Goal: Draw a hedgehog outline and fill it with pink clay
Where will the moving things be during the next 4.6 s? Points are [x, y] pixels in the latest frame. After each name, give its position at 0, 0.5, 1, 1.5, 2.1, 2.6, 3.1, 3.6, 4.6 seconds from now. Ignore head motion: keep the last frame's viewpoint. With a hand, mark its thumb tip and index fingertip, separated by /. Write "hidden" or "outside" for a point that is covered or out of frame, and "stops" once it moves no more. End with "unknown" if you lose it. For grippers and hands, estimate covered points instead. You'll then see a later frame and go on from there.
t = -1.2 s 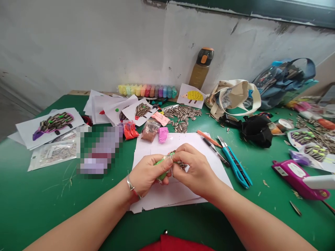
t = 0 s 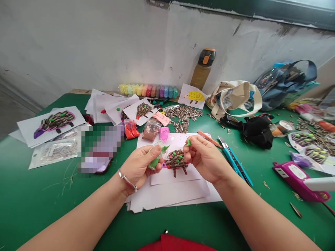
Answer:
green clay in clear plastic bag: [155, 160] [151, 154] [150, 153] [150, 153] [149, 151] [145, 149] stops
left hand: [165, 147]/[160, 155] [158, 142]/[155, 148] [159, 141]/[155, 148] [157, 141]/[154, 147] [155, 139]/[153, 145] [151, 137]/[150, 144] stops
right hand: [192, 137]/[190, 143] [189, 140]/[185, 141] [191, 137]/[187, 137] [190, 138]/[186, 140] [183, 145]/[183, 148] [169, 148]/[168, 153] [158, 151]/[162, 157] [169, 156]/[163, 157] [173, 155]/[163, 158]

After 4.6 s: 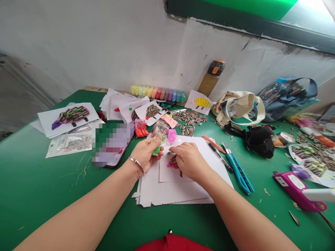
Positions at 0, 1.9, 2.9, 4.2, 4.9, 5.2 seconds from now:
green clay in clear plastic bag: [158, 147] [157, 145] [156, 142] [167, 136] [161, 135] [161, 135]
card with pink-headed seed hedgehog: [177, 166] [177, 166] [189, 155] [209, 143] [210, 151] [209, 152]
small piece of green clay: hidden [170, 152] [179, 147] [208, 134] [207, 141] [207, 140]
left hand: [164, 136]/[162, 142] [157, 134]/[160, 138] [155, 133]/[159, 136] [174, 143]/[170, 129] [186, 132]/[187, 135] [185, 133]/[189, 140]
right hand: [181, 156]/[171, 158] [198, 154]/[194, 155] [205, 141]/[205, 147] [228, 128]/[225, 133] [225, 128]/[216, 133] [227, 129]/[220, 134]

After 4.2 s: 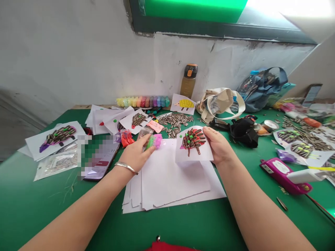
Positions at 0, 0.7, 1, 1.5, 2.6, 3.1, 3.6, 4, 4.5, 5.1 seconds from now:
green clay in clear plastic bag: [150, 143] [143, 142] stops
card with pink-headed seed hedgehog: [193, 143] [192, 151] [190, 152] [177, 155] [172, 154] [170, 154] stops
small piece of green clay: [181, 136] [176, 144] [174, 144] hidden hidden [155, 149] [154, 149] hidden hidden hidden
left hand: [156, 149]/[152, 136] [162, 137]/[167, 140] [162, 139]/[170, 144] [158, 145]/[165, 144] [164, 150]/[167, 146] [162, 149]/[164, 148] [158, 143]/[163, 146] [158, 144]/[163, 146] [156, 146]/[161, 149] [155, 143]/[158, 151]
right hand: [202, 128]/[202, 132] [196, 128]/[190, 134] [195, 129]/[192, 134] [189, 132]/[189, 138] [185, 138]/[183, 139] [182, 138]/[182, 141] [182, 138]/[183, 141] [182, 139]/[182, 142] [181, 139]/[182, 143] [181, 140]/[183, 146]

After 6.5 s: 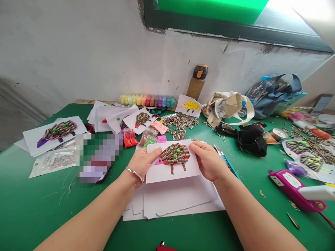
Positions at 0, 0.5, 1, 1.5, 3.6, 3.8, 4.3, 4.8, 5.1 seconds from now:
card with pink-headed seed hedgehog: [173, 158] [173, 158] [169, 153] [175, 150] [57, 129] stops
small piece of green clay: hidden hidden hidden [161, 146] [42, 127] stops
left hand: [165, 150]/[165, 152] [164, 146]/[165, 151] [160, 140]/[162, 147] [171, 156]/[169, 150] outside [53, 136]/[58, 132] [138, 170]/[145, 164] [34, 155]/[28, 155] [49, 156]/[43, 156]
right hand: [189, 144]/[190, 150] [189, 143]/[187, 147] [185, 151]/[181, 151] [189, 146]/[186, 148] [184, 153]/[180, 154] [185, 153]/[181, 154] [188, 152]/[185, 155] [185, 156]/[183, 158] [184, 155]/[181, 159]

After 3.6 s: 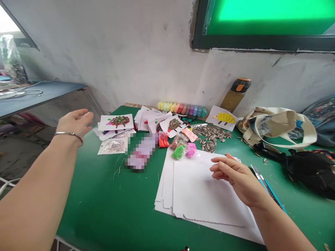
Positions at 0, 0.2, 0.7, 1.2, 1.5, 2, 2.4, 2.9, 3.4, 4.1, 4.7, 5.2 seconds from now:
green clay in clear plastic bag: [180, 151] [180, 151] [180, 151] [180, 151] [180, 151] [180, 151] [180, 151] [180, 151] [188, 157] [203, 170] stops
left hand: [94, 114]/[90, 111] [125, 127]/[126, 125] [177, 166]/[181, 163] [103, 138]/[100, 137] [110, 140]/[107, 140] [180, 166]/[183, 167] [209, 178]/[208, 183] [210, 171]/[205, 167] [186, 155]/[186, 140] [203, 179]/[211, 160] [202, 176]/[211, 158] [204, 175]/[212, 157]
right hand: [219, 162]/[212, 162] [219, 162]/[213, 163] [223, 162]/[217, 164] [218, 165]/[214, 167] [217, 164]/[212, 168] [217, 164]/[212, 167] [216, 168]/[210, 168] [204, 178]/[202, 175] [209, 170]/[204, 168] [213, 165]/[210, 165] [214, 167]/[208, 167] [212, 169]/[212, 166]

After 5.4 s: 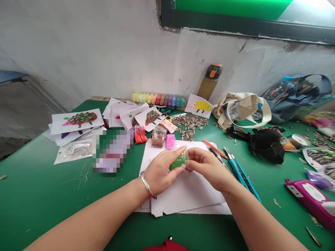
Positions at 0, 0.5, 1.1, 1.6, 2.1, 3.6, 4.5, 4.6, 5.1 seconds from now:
green clay in clear plastic bag: [178, 162] [178, 165] [175, 160] [176, 160] [181, 149] [175, 132] stops
blank white paper sheet: [186, 183] [186, 183] [186, 183] [186, 183] [186, 183] [186, 183] [189, 174] [191, 175] [196, 171]
left hand: [182, 168]/[187, 147] [186, 168]/[186, 167] [187, 161]/[184, 163] [186, 166]/[182, 166] [165, 143]/[167, 141] [179, 169]/[180, 166] [166, 150]/[168, 147] [166, 152]/[167, 150] [164, 147]/[162, 152]
right hand: [187, 163]/[185, 158] [186, 170]/[188, 167] [185, 162]/[184, 172] [187, 157]/[189, 169] [193, 146]/[196, 158] [191, 183]/[188, 172] [209, 157]/[203, 161] [211, 156]/[206, 160] [217, 152]/[214, 152]

